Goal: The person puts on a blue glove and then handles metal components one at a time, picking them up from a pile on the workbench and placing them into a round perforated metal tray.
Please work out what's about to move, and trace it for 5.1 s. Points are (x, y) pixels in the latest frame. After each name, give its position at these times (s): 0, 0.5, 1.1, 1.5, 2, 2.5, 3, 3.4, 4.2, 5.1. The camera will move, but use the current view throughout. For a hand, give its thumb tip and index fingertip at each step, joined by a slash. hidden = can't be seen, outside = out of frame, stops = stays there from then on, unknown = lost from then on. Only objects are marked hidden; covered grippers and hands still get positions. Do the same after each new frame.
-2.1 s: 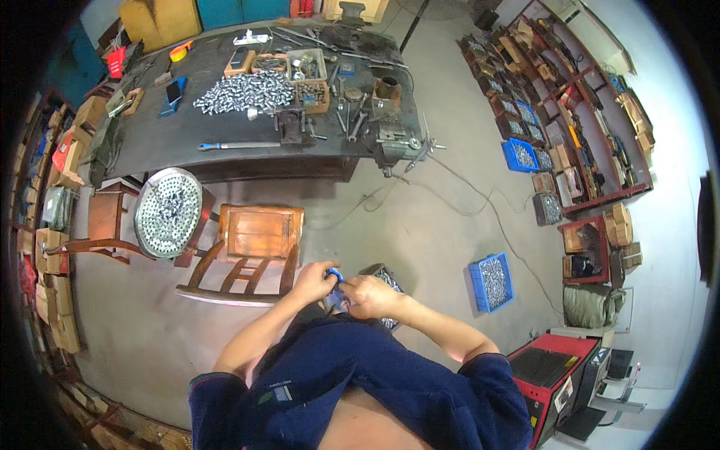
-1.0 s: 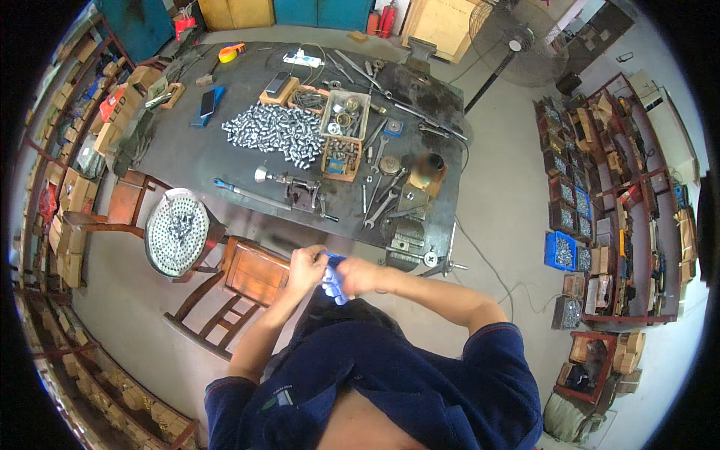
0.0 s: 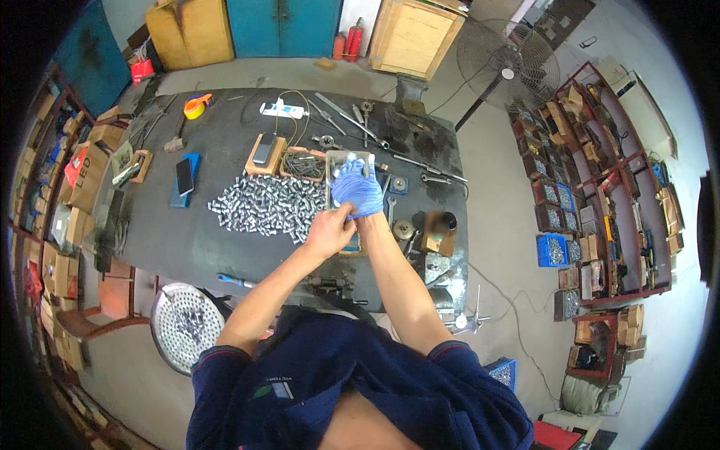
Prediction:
left hand: (352, 221)/(353, 210) (345, 224)/(346, 220) (361, 220)/(361, 213) (330, 211)/(324, 202) (271, 159)/(272, 156) (271, 195)/(284, 186) (300, 206)/(296, 200) (300, 181)/(289, 176) (300, 192)/(297, 199) (323, 221)/(327, 219)
right hand: (337, 181)/(344, 165) (341, 179)/(339, 165) (387, 155)/(373, 149) (341, 137)/(331, 148) (293, 155)/(275, 154) (323, 135)/(295, 119) (318, 128)/(299, 109) (338, 105)/(310, 82) (327, 114)/(316, 108) (302, 151)/(308, 143)

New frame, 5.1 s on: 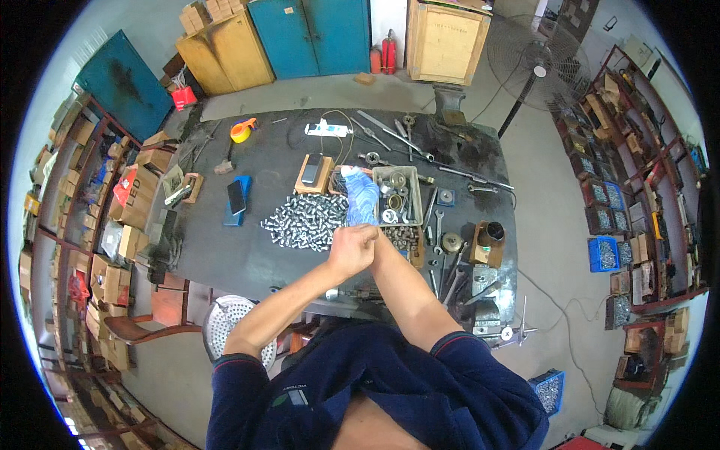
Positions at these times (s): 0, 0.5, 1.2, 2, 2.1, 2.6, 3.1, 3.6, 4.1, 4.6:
small silver metal fitting: hidden hidden (299, 243) (318, 277) (325, 283) (333, 286) stops
black hand crank of the bench chuck tool: (408, 315) (408, 315) (406, 310) (406, 306) (409, 307) (407, 307) (402, 315) (402, 310) (410, 282) (405, 315)
left hand: (367, 239)/(370, 237) (284, 265)/(284, 263) (308, 247)/(302, 243) (314, 277)/(315, 271) (322, 283)/(325, 276) (330, 286)/(334, 282) (329, 287)/(333, 285) (327, 282)/(331, 284) (332, 284)/(332, 282) (331, 287)/(333, 281)
right hand: (344, 173)/(350, 164) (415, 246)/(415, 249) (414, 301)/(410, 302) (442, 303)/(429, 293) (444, 302)/(429, 292) (444, 301)/(428, 293) (443, 302)/(423, 295) (443, 294)/(424, 286) (442, 254)/(425, 253) (443, 297)/(425, 291)

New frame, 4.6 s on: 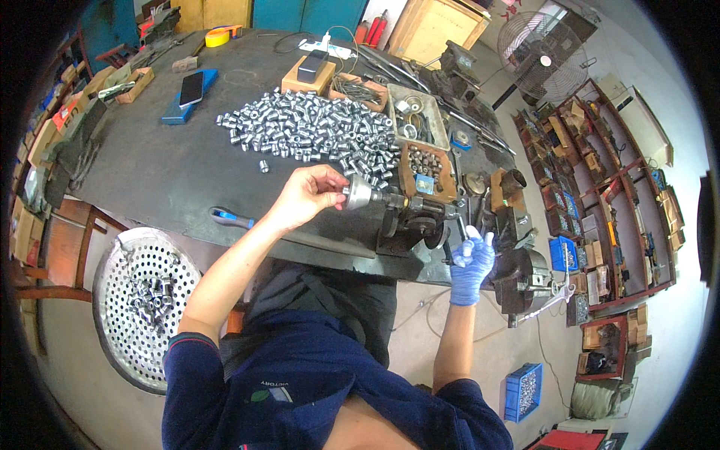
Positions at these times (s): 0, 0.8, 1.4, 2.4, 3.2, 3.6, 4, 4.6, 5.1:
small silver metal fitting: (344, 191) (342, 191) (248, 210) hidden hidden hidden hidden hidden hidden
small silver metal fitting: (263, 165) (263, 165) (263, 165) (266, 159) (345, 191) stops
black hand crank of the bench chuck tool: (453, 258) (465, 211) (457, 211) (447, 244) (450, 254) (470, 238) (452, 219) (460, 206) (448, 238)
left hand: (342, 196)/(347, 186) (342, 180)/(339, 188) (242, 208)/(242, 204) (273, 170)/(267, 163) (340, 196)/(345, 187) (340, 202)/(346, 190) (343, 201)/(347, 187) (344, 184)/(339, 200) (342, 184)/(343, 191)
right hand: (495, 235)/(470, 227) (500, 195)/(486, 184) (474, 183)/(460, 182) (475, 230)/(459, 227) (482, 239)/(463, 233) (512, 219)/(487, 208) (468, 203)/(454, 200) (488, 182)/(471, 178) (468, 223)/(455, 224)

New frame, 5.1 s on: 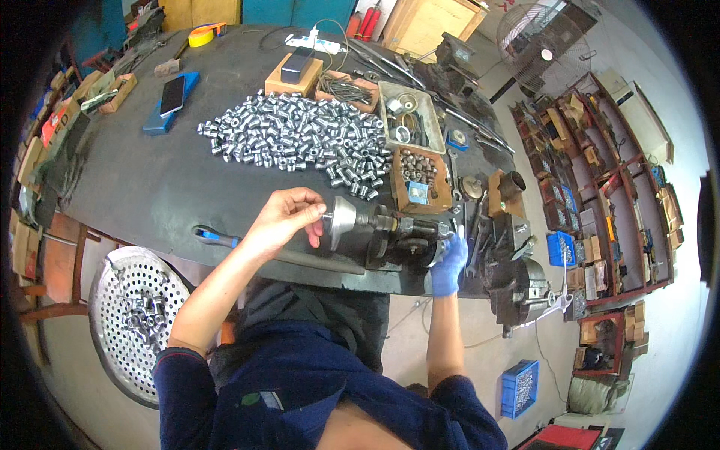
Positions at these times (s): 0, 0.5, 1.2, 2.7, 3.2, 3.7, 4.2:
small silver metal fitting: (326, 215) (155, 275) hidden hidden hidden hidden hidden
small silver metal fitting: hidden hidden (333, 173) (330, 214) stops
black hand crank of the bench chuck tool: (442, 247) (456, 266) (439, 255) (448, 269) (449, 223) (448, 241) (459, 263)
left hand: (325, 205)/(326, 211) (154, 270)/(153, 267) (333, 191)/(329, 181) (325, 221)/(333, 210) (326, 222)/(333, 207) (330, 217)/(333, 210) (323, 212)/(322, 214)
right hand: (464, 233)/(450, 233) (506, 255)/(487, 274) (468, 245)/(450, 241) (493, 251)/(467, 249) (475, 202)/(456, 199) (464, 224)/(449, 222) (509, 250)/(484, 242)

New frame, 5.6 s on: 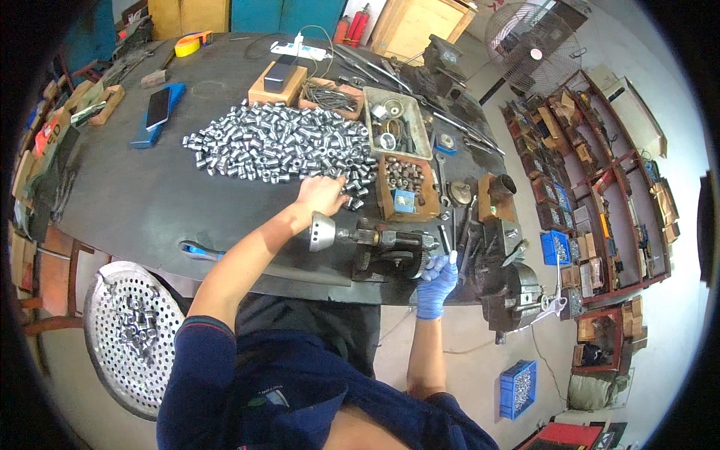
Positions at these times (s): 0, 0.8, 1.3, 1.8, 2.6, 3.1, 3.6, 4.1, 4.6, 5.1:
small silver metal fitting: (342, 186) (312, 227) (313, 227) (311, 229) (312, 228) (311, 229) (309, 229) (157, 278) hidden hidden
black hand crank of the bench chuck tool: (430, 265) (429, 272) (434, 275) (447, 272) (431, 269) (435, 229) (431, 274) (453, 253) (432, 251) (431, 260)
left hand: (344, 196)/(339, 184) (311, 232)/(315, 223) (310, 226)/(312, 231) (310, 237)/(314, 223) (310, 236)/(314, 222) (310, 224)/(309, 227) (306, 223)/(309, 224) (163, 278)/(164, 278) (254, 209)/(242, 211) (298, 220)/(291, 218)
right hand: (457, 255)/(442, 267) (464, 256)/(447, 271) (469, 258)/(452, 276) (495, 249)/(475, 270) (465, 255)/(450, 269) (457, 204)/(446, 218) (468, 256)/(452, 265) (498, 234)/(479, 249) (452, 238)/(440, 250) (454, 248)/(441, 259)

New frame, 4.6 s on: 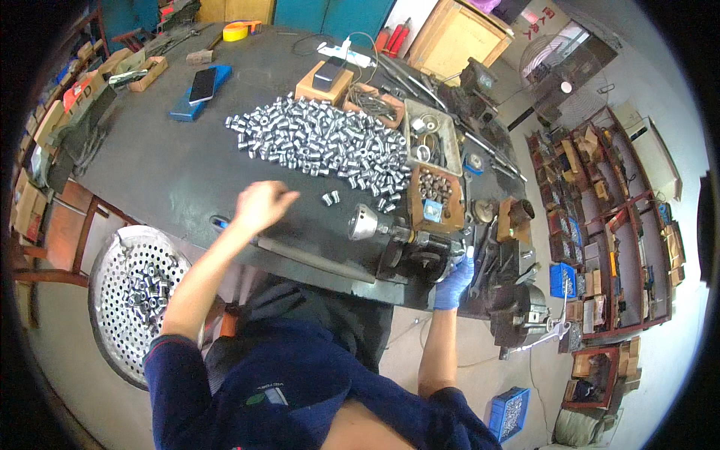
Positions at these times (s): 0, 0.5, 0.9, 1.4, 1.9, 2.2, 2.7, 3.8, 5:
small silver metal fitting: (327, 199) (330, 199) (344, 210) (341, 215) (346, 216) (345, 217) (350, 215) (135, 288) hidden
small silver metal fitting: (335, 196) (335, 196) (335, 196) (335, 196) (335, 196) (335, 196) (335, 196) (335, 196) (351, 220)
black hand crank of the bench chuck tool: (452, 261) (450, 270) (453, 271) (454, 290) (461, 242) (455, 258) (474, 256) (450, 274) (451, 274)
left hand: (291, 196)/(278, 197) (331, 214)/(325, 211) (344, 217)/(350, 209) (347, 229)/(355, 215) (351, 222)/(353, 216) (352, 223)/(354, 216) (348, 217)/(345, 219) (136, 287)/(130, 275) (347, 224)/(352, 214)
right hand: (473, 251)/(460, 261) (473, 261)/(460, 270) (476, 260)/(462, 271) (495, 274)/(476, 285) (495, 222)/(478, 231) (470, 239)/(459, 244) (515, 240)/(497, 252) (476, 262)/(459, 264) (476, 263)/(463, 260)

